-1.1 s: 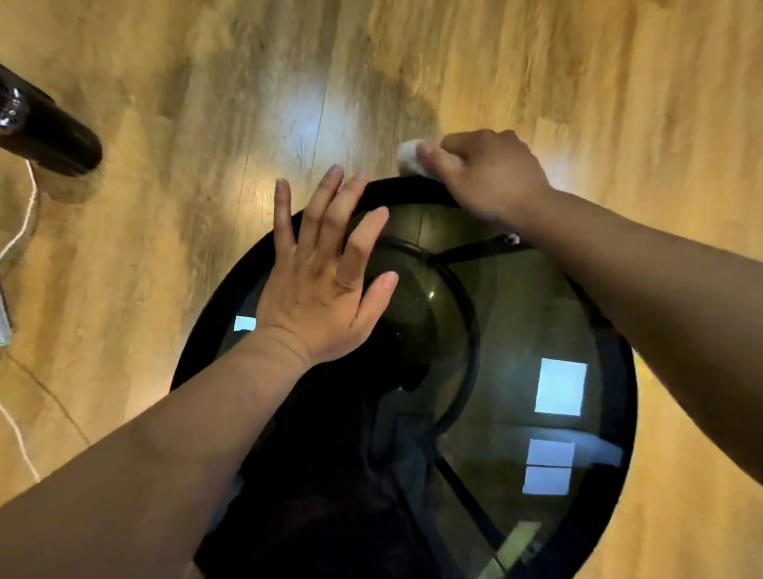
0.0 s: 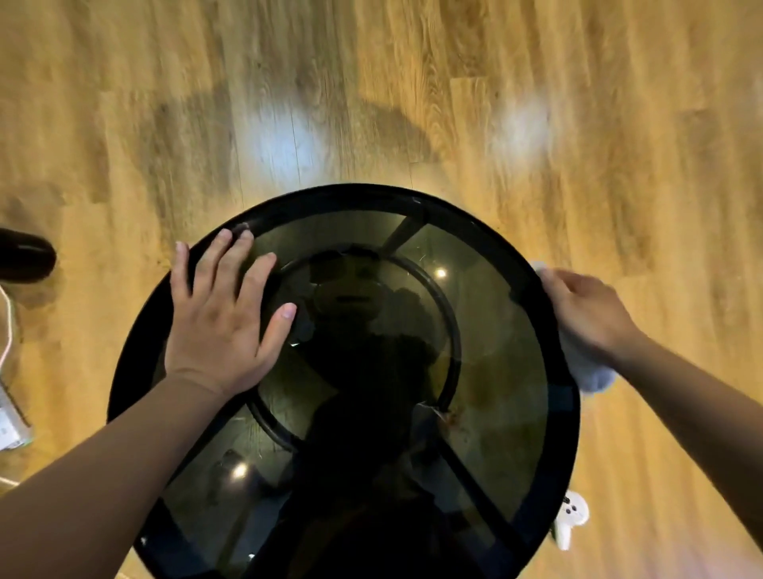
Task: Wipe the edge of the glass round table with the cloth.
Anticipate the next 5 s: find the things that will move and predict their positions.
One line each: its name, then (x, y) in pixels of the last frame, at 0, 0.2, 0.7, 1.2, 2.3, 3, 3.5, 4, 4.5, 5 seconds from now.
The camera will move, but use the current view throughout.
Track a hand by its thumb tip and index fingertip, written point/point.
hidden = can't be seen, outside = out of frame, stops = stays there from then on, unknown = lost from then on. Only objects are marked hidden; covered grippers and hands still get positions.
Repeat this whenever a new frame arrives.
light grey cloth: (584, 358) (470, 220) (584, 392) (418, 179) (537, 529) (596, 417) (574, 436) (500, 554) outside outside
left hand: (285, 298)/(258, 254) (284, 299)/(259, 255) (491, 383)/(489, 265) (480, 391)/(479, 273) (473, 390)/(481, 272) (500, 496)/(527, 425) (489, 499)/(515, 429) (484, 521)/(506, 456) outside outside
right hand: (534, 248)/(521, 267) (414, 175)/(421, 198) (586, 353)/(565, 351) (441, 180)/(434, 179) (563, 503)/(545, 484) (598, 440)/(566, 414) (582, 457)/(573, 419) (473, 568)/(500, 545) outside outside

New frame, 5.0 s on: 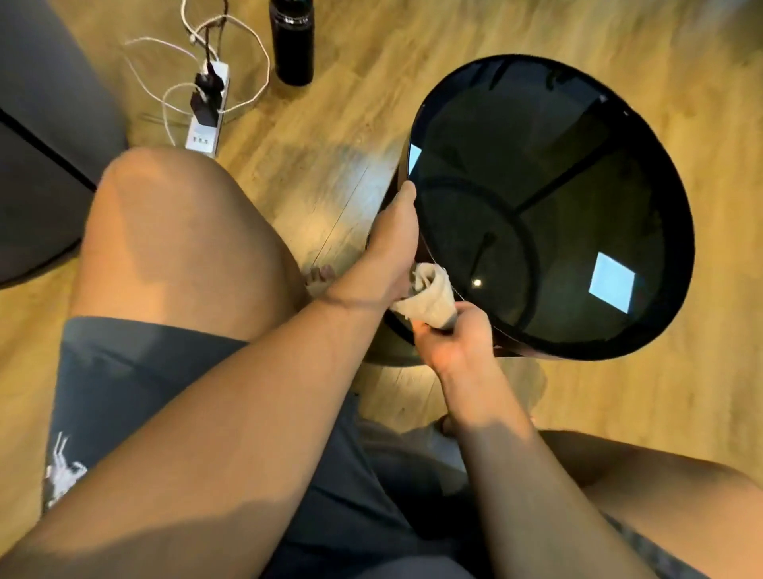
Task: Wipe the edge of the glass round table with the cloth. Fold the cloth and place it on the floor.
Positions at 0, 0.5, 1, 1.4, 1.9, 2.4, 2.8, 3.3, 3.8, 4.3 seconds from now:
light grey cloth: (427, 297) (684, 326) (418, 230) (390, 123) (523, 335) (624, 329) (653, 353) (624, 334) (535, 223) (280, 104)
left hand: (412, 184)/(422, 205) (384, 206)/(409, 218) (355, 226)/(366, 231) (329, 200)/(354, 203) (375, 186)/(409, 202) (598, 240)/(596, 254) (704, 311)/(672, 294) (607, 302)/(605, 292) (484, 131)/(458, 170) (220, 101)/(229, 95)
right hand: (438, 304)/(428, 282) (670, 335)/(679, 309) (417, 265)/(407, 247) (391, 156)/(401, 146) (533, 397)/(529, 385) (663, 324)/(637, 300) (712, 356)/(644, 309) (675, 347)/(662, 334) (593, 229)/(594, 209) (343, 107)/(344, 74)

